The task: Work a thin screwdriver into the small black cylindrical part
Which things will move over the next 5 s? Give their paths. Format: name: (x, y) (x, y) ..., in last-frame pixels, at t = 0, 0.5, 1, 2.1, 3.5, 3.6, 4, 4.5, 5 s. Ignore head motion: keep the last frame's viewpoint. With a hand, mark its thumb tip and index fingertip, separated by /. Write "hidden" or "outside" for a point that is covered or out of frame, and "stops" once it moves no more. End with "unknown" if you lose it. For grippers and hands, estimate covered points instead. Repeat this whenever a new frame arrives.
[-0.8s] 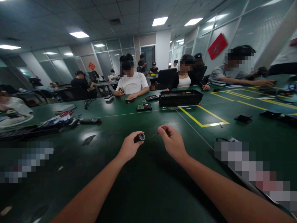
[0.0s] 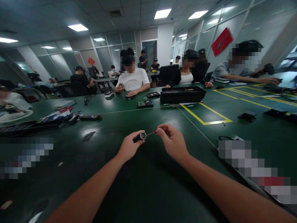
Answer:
thin screwdriver: (155, 132) (155, 132) (157, 132) (155, 136) (156, 132) (156, 133) (158, 133) (158, 133) (162, 121)
small black cylindrical part: (140, 137) (141, 138) (142, 138) (141, 139) (141, 139) (142, 139) (143, 140) (143, 141) (147, 139)
left hand: (143, 140)/(145, 131) (144, 141)/(146, 131) (144, 142)/(146, 132) (143, 142)/(146, 133) (143, 141)/(146, 133) (143, 142)/(146, 134) (144, 144)/(147, 135) (145, 144)/(147, 135) (149, 143)/(152, 134)
right hand: (158, 129)/(157, 129) (158, 127)/(159, 129) (159, 127)/(160, 130) (158, 130)/(154, 130) (161, 126)/(159, 130) (160, 127)/(158, 131) (161, 127)/(159, 131) (162, 127)/(160, 130) (165, 126)/(163, 120)

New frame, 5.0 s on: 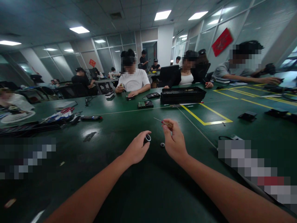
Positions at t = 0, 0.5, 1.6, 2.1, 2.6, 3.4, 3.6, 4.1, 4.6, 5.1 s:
thin screwdriver: (161, 121) (161, 122) (159, 125) (158, 126) (158, 127) (158, 127) (158, 127) (157, 128) (159, 132) (154, 133)
small black cylindrical part: (147, 139) hidden (115, 139) (42, 153) (31, 162) (25, 165) (32, 160) (50, 148) (136, 134) (141, 139)
left hand: (149, 143)/(152, 134) (166, 148)/(164, 146) (118, 134)/(121, 136) (42, 149)/(48, 145) (36, 160)/(35, 152) (31, 162)/(29, 155) unknown
right hand: (165, 126)/(163, 121) (164, 127)/(162, 122) (163, 127)/(161, 123) (163, 127)/(161, 123) (162, 127)/(160, 124) (161, 127)/(159, 125) (161, 127)/(159, 125) (161, 127)/(158, 125) (159, 129)/(158, 134) (157, 131)/(155, 130)

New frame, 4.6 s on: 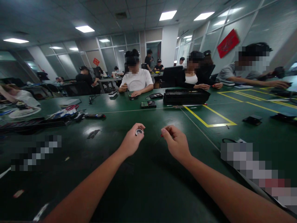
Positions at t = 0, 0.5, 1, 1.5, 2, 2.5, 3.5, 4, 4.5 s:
thin screwdriver: (162, 132) (157, 132) (155, 133) (156, 133) (154, 135) (155, 136) (155, 135) (159, 133) (157, 133)
small black cylindrical part: (139, 133) (144, 138) (143, 137) (143, 137) (141, 137) (141, 138) (142, 138) (140, 137) (143, 138)
left hand: (141, 136)/(143, 129) (147, 141)/(149, 134) (146, 141)/(148, 133) (147, 141)/(148, 132) (144, 141)/(145, 132) (145, 141)/(146, 132) (145, 141)/(146, 132) (144, 139)/(146, 131) (147, 141)/(147, 133)
right hand: (162, 129)/(162, 134) (160, 131)/(159, 129) (159, 130)/(159, 130) (160, 128)/(163, 136) (157, 133)/(155, 134) (158, 132)/(155, 135) (160, 132)/(158, 132) (166, 125)/(165, 130) (161, 127)/(159, 132)

